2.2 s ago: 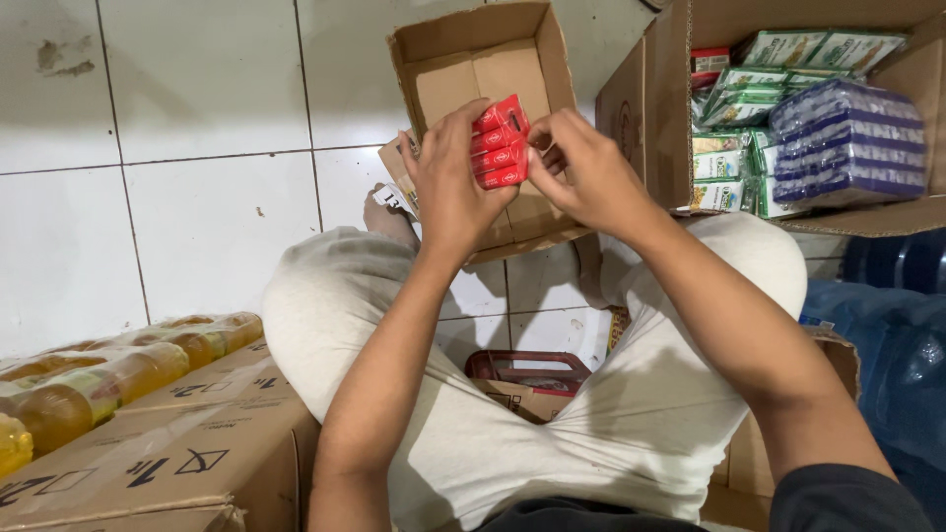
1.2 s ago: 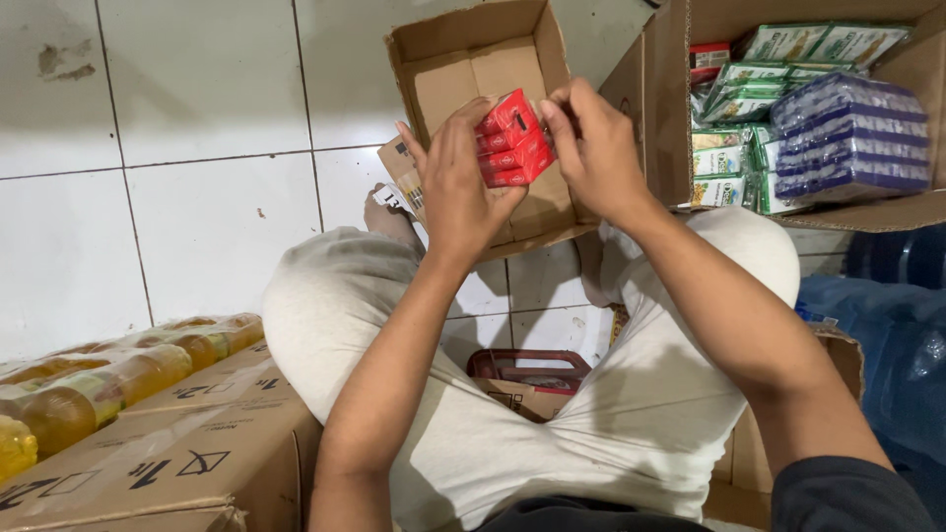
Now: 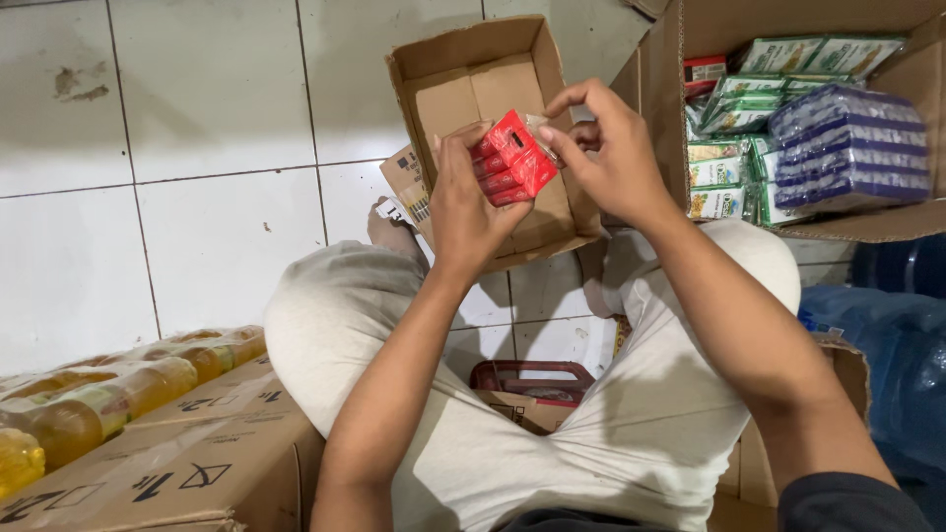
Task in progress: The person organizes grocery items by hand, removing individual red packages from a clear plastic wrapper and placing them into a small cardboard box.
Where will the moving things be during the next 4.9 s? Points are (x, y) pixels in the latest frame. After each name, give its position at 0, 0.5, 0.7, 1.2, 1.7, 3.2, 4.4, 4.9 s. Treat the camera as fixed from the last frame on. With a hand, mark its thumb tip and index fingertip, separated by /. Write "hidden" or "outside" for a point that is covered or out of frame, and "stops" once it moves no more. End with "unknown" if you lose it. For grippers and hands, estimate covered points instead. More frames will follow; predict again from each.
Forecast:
bunch of small red packages: (511, 158) (505, 150) (511, 150) (504, 141) (506, 152) (528, 173) (500, 161) (502, 163)
clear plastic wrapper: (529, 145) (514, 147) (519, 147) (516, 141) (514, 151) (548, 160) (511, 148) (518, 151)
left hand: (530, 189)/(484, 130) (525, 182)/(484, 126) (525, 184)/(495, 123) (522, 181)/(486, 115) (529, 187)/(493, 118) (537, 214)/(512, 119) (529, 198)/(478, 108) (530, 205)/(491, 104)
right hand: (551, 131)/(556, 127) (526, 158)/(529, 144) (529, 154)/(535, 146) (531, 159)/(539, 147) (528, 162)/(528, 152) (561, 135)/(555, 121) (541, 175)/(522, 154) (534, 185)/(528, 164)

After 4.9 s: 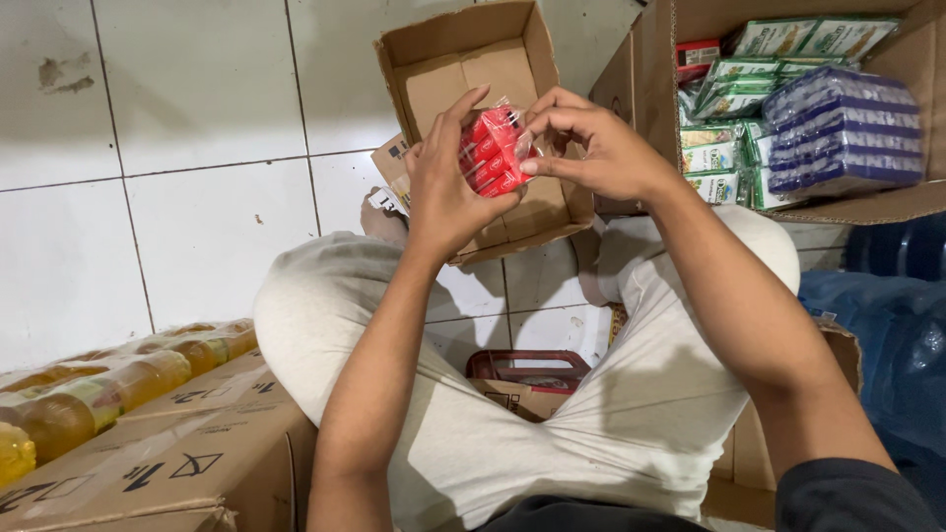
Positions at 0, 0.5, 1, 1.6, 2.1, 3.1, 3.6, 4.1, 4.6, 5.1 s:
bunch of small red packages: (494, 151) (494, 134) (500, 131) (505, 132) (501, 128) (465, 108) (515, 106) (468, 135) (501, 147) (490, 160)
clear plastic wrapper: (510, 139) (512, 125) (517, 113) (518, 125) (517, 124) (466, 114) (515, 108) (486, 140) (537, 131) (534, 147)
left hand: (523, 194)/(482, 90) (527, 177)/(479, 89) (519, 182)/(478, 90) (512, 172)/(480, 89) (508, 170)/(471, 87) (493, 152)/(433, 72) (561, 206)/(488, 103) (467, 120)/(467, 104) (495, 131)/(502, 111) (475, 127)/(505, 115)
right hand: (527, 173)/(521, 152) (542, 145)/(547, 133) (558, 160)/(556, 143) (536, 167)/(543, 155) (539, 129)/(545, 150) (562, 109)/(550, 106) (537, 141)/(541, 90) (510, 172)/(509, 153) (558, 82)/(562, 83) (540, 108)/(548, 110)

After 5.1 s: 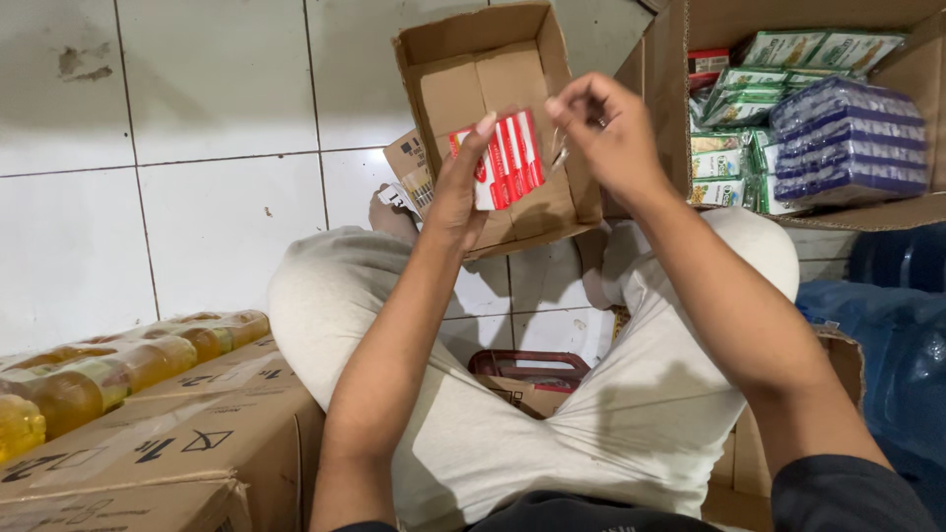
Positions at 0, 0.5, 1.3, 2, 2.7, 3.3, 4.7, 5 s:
bunch of small red packages: (500, 160) (513, 157) (513, 165) (528, 164) (502, 166) (487, 200) (528, 201) (528, 201)
clear plastic wrapper: (542, 148) (536, 155) (539, 156) (575, 144) (607, 140) (687, 130) hidden hidden
wrapped bundle of red packages: hidden hidden hidden hidden hidden (679, 154) (617, 169) (643, 147)
left hand: (487, 126)/(515, 116) (476, 125)/(507, 126) (554, 173)/(505, 138) (511, 155)/(530, 151) (505, 153)/(515, 153) (500, 242)/(482, 168) (596, 190)/(629, 164) (597, 193)/(632, 166)
right hand: (549, 110)/(557, 112) (548, 122)/(541, 131) (551, 129)/(554, 138) (582, 90)/(581, 106) (628, 90)/(650, 85) (743, 82)/(761, 86) (630, 182)/(640, 141) (653, 163)/(670, 122)

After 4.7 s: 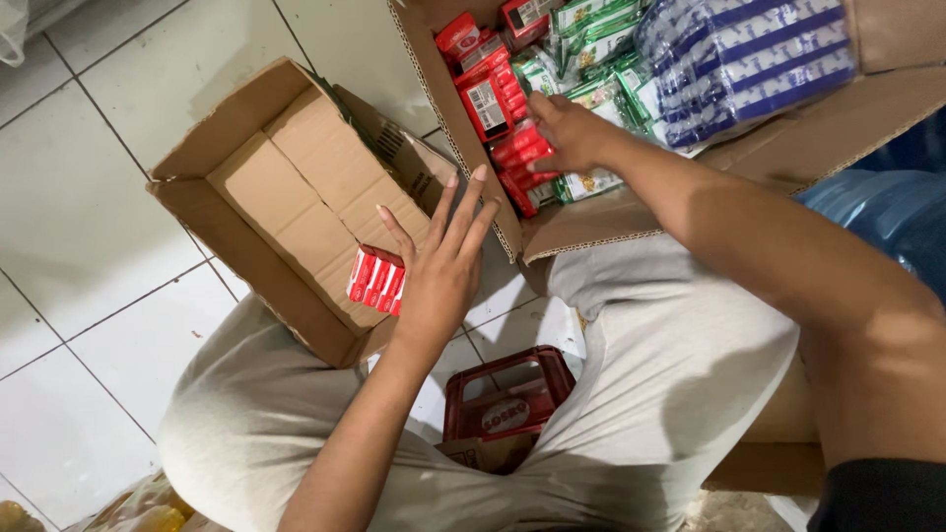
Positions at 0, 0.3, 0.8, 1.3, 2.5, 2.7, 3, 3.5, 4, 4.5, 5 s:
wrapped bundle of red packages: (523, 152) (538, 124) (491, 141) (349, 243) (330, 270) (300, 263) (274, 250) (287, 237) (286, 241) (289, 236) (289, 261)
left hand: (467, 240)/(491, 201) (467, 247)/(493, 206) (413, 257)/(396, 208) (301, 270)/(306, 205) (352, 334)/(269, 251) (327, 313)/(232, 249) (309, 289)/(186, 252) (319, 275)/(203, 248) (322, 276)/(216, 248) (300, 260)/(250, 235) (317, 290)/(216, 262)
right hand: (536, 170)/(535, 114) (550, 146)/(555, 86) (503, 143)/(510, 105) (371, 229)/(352, 190) (351, 341)/(286, 241) (340, 325)/(272, 232) (324, 289)/(292, 238) (339, 272)/(327, 232) (336, 266)/(324, 233) (342, 262)/(333, 246) (316, 270)/(294, 234)

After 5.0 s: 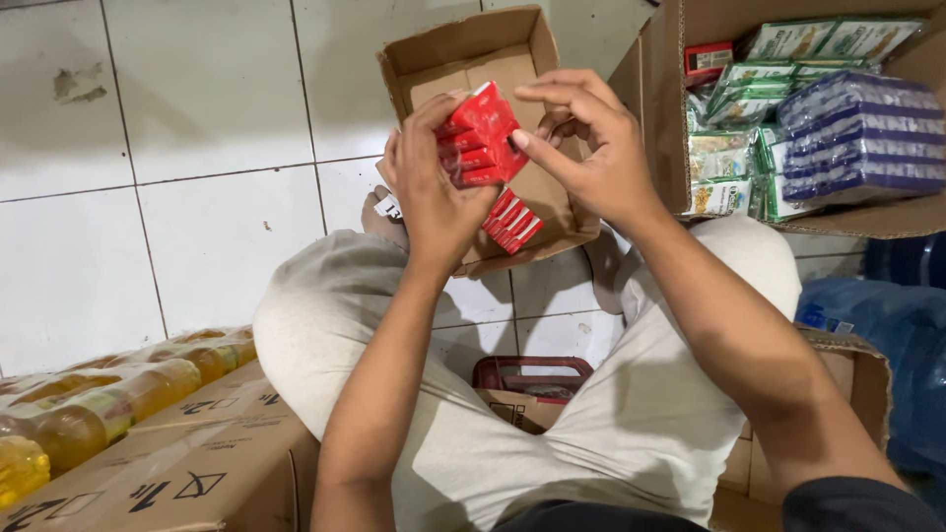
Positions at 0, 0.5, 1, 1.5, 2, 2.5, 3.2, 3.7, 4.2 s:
wrapped bundle of red packages: (482, 137) (501, 146) (504, 150) (500, 149) (506, 150) (502, 151) (502, 146) (483, 152) (507, 155)
left hand: (501, 165)/(459, 101) (509, 167)/(488, 113) (506, 178)/(503, 119) (508, 185)/(494, 110) (507, 187)/(499, 106) (514, 199)/(499, 108) (516, 186)/(513, 125) (491, 167)/(525, 115) (517, 188)/(501, 131)
right hand: (522, 141)/(521, 105) (515, 152)/(514, 124) (525, 151)/(532, 140) (514, 161)/(523, 138) (528, 150)/(535, 143) (513, 174)/(520, 159) (524, 162)/(529, 132) (534, 162)/(535, 144) (532, 142)/(529, 129)

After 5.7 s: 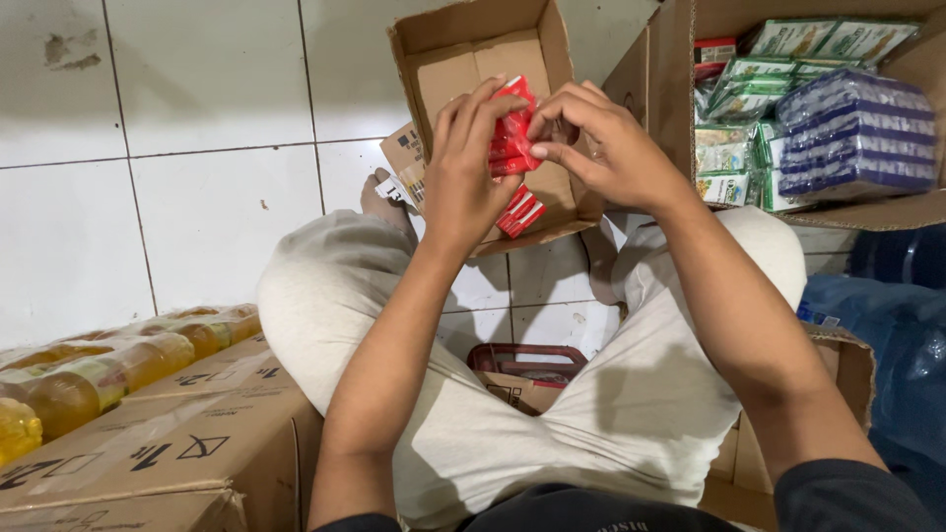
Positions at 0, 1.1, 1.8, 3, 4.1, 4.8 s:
wrapped bundle of red packages: (510, 129) (503, 125) (514, 137) (521, 160) (509, 123) (509, 150)
left hand: (519, 170)/(514, 104) (536, 160)/(475, 81) (540, 183)/(500, 90) (528, 206)/(517, 96) (538, 135)/(490, 104) (541, 167)/(495, 104)
right hand: (533, 157)/(538, 135) (552, 146)/(556, 133) (549, 125)/(542, 110) (549, 106)/(553, 106) (524, 103)/(549, 118) (518, 149)/(514, 112)

